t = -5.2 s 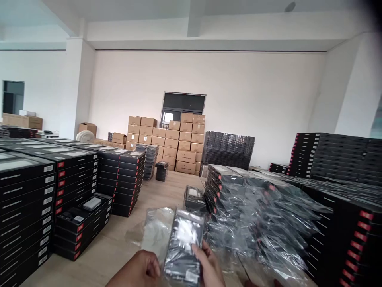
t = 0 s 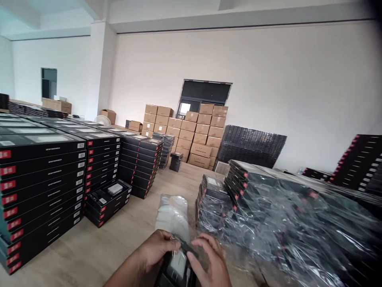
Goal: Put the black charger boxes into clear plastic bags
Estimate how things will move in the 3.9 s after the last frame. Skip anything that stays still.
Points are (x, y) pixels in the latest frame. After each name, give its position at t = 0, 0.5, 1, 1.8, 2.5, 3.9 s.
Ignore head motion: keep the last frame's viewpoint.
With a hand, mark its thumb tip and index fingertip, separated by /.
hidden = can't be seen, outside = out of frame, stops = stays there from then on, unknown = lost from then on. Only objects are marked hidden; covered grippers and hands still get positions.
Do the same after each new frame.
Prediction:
black charger box: (177, 267) (175, 270) (178, 270) (179, 274) (177, 273) (167, 272)
clear plastic bag: (185, 247) (186, 243) (201, 241) (183, 248) (186, 244) (174, 246)
left hand: (183, 244)/(177, 251) (185, 254)/(174, 250) (173, 269)/(179, 239) (177, 272)/(175, 245) (176, 267)/(175, 236) (167, 252)/(169, 243)
right hand: (190, 255)/(190, 248) (196, 241)/(197, 244) (216, 243)/(217, 243) (193, 244)/(192, 249) (199, 239)/(198, 243) (191, 251)/(188, 258)

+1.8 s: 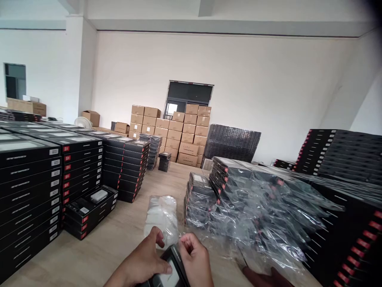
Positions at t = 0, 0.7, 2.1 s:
black charger box: (168, 272) (166, 271) (155, 272)
clear plastic bag: (171, 246) (174, 241) (162, 245)
left hand: (166, 271)/(163, 244) (164, 265)/(163, 235) (154, 252)/(157, 243)
right hand: (181, 241)/(180, 245) (186, 235)/(185, 238) (179, 247)/(176, 254)

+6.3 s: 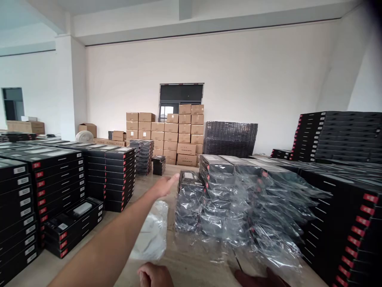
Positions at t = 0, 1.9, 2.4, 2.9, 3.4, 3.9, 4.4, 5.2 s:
black charger box: (75, 216) hidden (145, 252) (126, 274) (126, 281) stops
clear plastic bag: hidden (145, 221) (146, 218) (145, 237) (144, 255) (143, 252) (142, 251) (149, 250)
right hand: (142, 275)/(135, 274) (146, 225)/(147, 225) (153, 206)/(156, 215) (153, 241)/(153, 240) (149, 258)/(150, 258) (152, 252)/(151, 261) (152, 252)/(150, 259) (156, 243)/(159, 250)

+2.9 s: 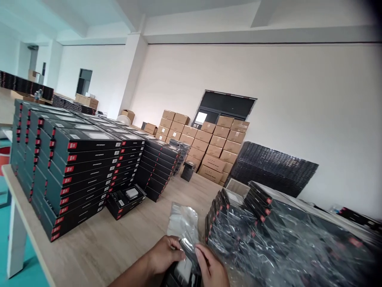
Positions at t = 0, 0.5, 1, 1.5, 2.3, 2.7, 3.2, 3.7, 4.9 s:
black charger box: (182, 271) (181, 278) (183, 276) (182, 274) (182, 276) (180, 273) outside (181, 279) (181, 269)
clear plastic bag: (189, 243) (187, 260) (188, 257) (187, 255) (194, 258) (203, 256) (189, 262) (189, 255) (188, 251)
left hand: (190, 259)/(186, 257) (189, 256)/(187, 259) (188, 256)/(186, 259) (182, 251)/(185, 255) (189, 258)/(183, 259) (184, 255)/(183, 245) outside/(183, 260) (180, 267)/(183, 245) (181, 248)/(187, 245)
right hand: (197, 251)/(193, 249) (191, 265)/(190, 264) (197, 262)/(192, 268) (198, 262)/(194, 267) (202, 255)/(201, 263) (220, 265)/(219, 263) (199, 260)/(201, 265) (201, 259)/(198, 263) (204, 262)/(203, 268)

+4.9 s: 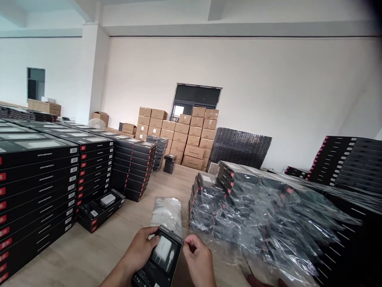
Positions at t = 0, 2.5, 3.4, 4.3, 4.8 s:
black charger box: (161, 257) (180, 241) (210, 178) stops
clear plastic bag: (169, 238) (177, 249) (211, 182) stops
black charger box: (101, 204) (101, 204) (101, 204) (143, 211) (139, 238)
left hand: (161, 237)/(168, 233) (176, 274)/(179, 244) (213, 181)/(201, 191) (140, 208)/(153, 200) (148, 215)/(163, 221)
right hand: (185, 243)/(184, 248) (191, 234)/(187, 229) (157, 262)/(152, 263) (160, 254)/(155, 262) (178, 224)/(177, 224)

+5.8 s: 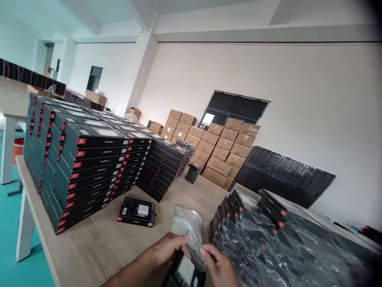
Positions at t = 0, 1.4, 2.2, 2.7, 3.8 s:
black charger box: (186, 271) (185, 280) (184, 282) (172, 284) (177, 279)
clear plastic bag: (192, 238) (202, 263) (210, 261) (201, 262) (204, 262)
left hand: (189, 239)/(191, 257) (196, 261)/(183, 258) (191, 262)/(188, 249) (178, 273)/(182, 252) (185, 255)/(188, 256)
right hand: (200, 248)/(199, 254) (197, 264)/(197, 266) (220, 267)/(217, 266) (197, 261)/(199, 272) (208, 266)/(206, 270)

